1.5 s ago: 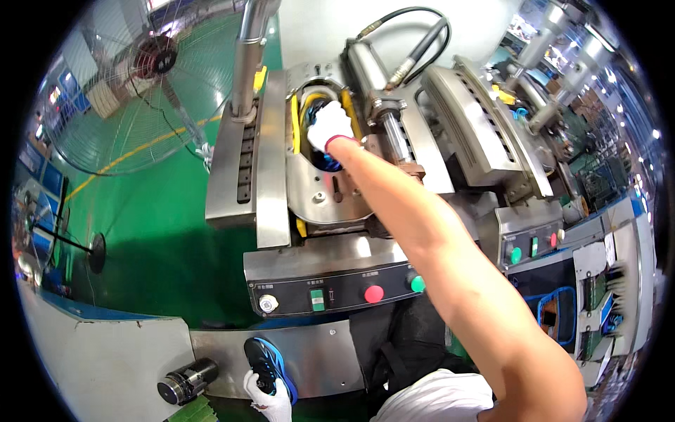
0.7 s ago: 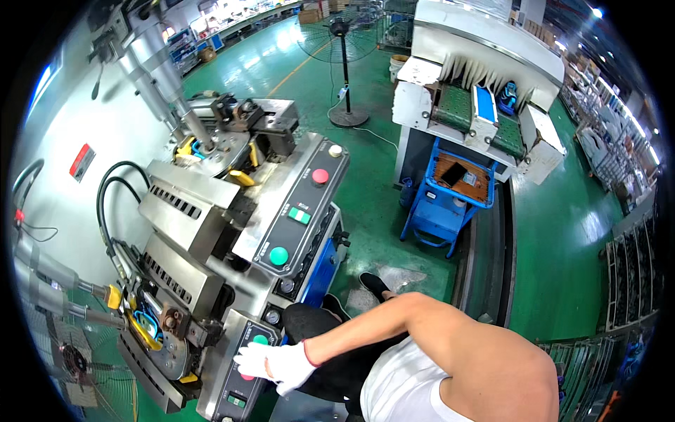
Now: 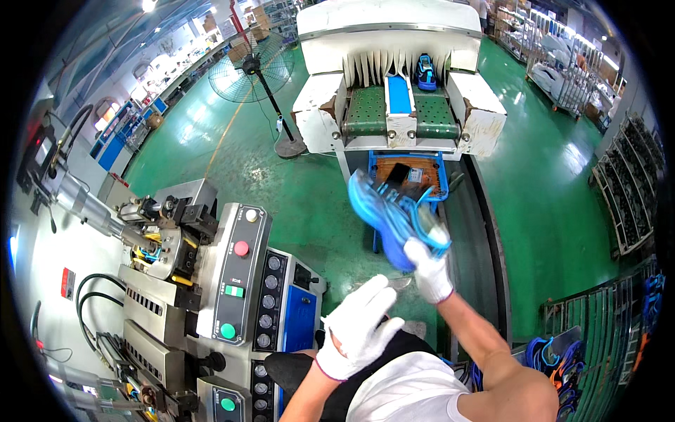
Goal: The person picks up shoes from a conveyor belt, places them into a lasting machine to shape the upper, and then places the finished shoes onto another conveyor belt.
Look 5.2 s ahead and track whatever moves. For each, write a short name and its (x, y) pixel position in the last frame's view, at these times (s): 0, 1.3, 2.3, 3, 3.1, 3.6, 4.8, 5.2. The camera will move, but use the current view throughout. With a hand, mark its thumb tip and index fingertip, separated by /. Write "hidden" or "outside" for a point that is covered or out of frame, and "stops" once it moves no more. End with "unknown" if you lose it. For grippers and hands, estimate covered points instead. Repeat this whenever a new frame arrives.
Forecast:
black and blue sneaker: hidden outside outside (259, 376) (262, 364) (306, 303) (168, 263) (169, 264)
black and blue sneaker: (149, 253) (149, 253) (149, 253) (149, 253) (149, 253) (165, 278) (265, 388) (270, 391)
left hand: (391, 320)/(387, 291) outside outside (211, 366)/(185, 357) (198, 353)/(172, 344) (153, 271)/(150, 267) (290, 406)/(294, 386) (305, 403)/(296, 389)
right hand: (403, 244)/(411, 220) (303, 327)/(288, 312) (291, 381)/(266, 381) (304, 364)/(293, 346) (308, 354)/(298, 337) (338, 325)/(336, 313) (168, 255)/(175, 239) (174, 263)/(177, 248)

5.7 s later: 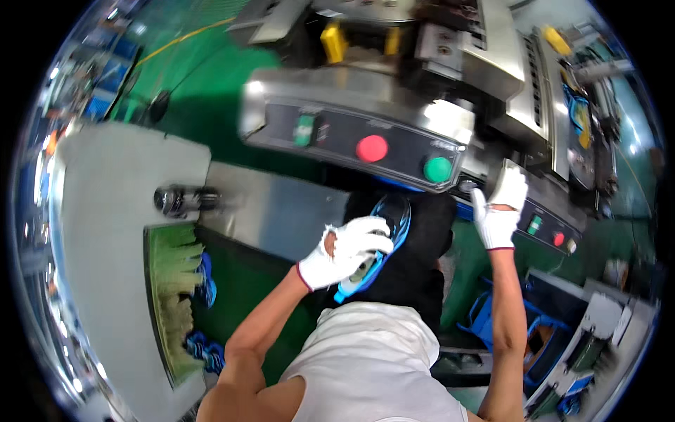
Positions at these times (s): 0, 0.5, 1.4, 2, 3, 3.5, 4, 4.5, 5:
black and blue sneaker: outside outside outside outside outside (306, 223) (315, 230) (311, 224) (321, 236)
black and blue sneaker: (378, 245) (281, 231) (275, 219) stops
black and blue sneaker: (206, 281) (206, 281) (237, 285) (302, 264) (463, 253) (464, 128) (399, 24) (392, 26) (416, 9)
left hand: (367, 257)/(386, 249) (288, 247)/(283, 229) (245, 289)/(226, 290) (305, 283)/(306, 247) outside (296, 238)/(279, 212) (320, 258)/(309, 243) (318, 253)/(312, 234) (305, 241)/(304, 222)
right hand: (483, 192)/(512, 169) (481, 221)/(505, 197) outside/(237, 394) (313, 282)/(316, 237) (449, 304)/(460, 285) (464, 168)/(466, 168) (385, 10)/(396, 5) (367, 14)/(395, 3) (383, 180)/(395, 145)

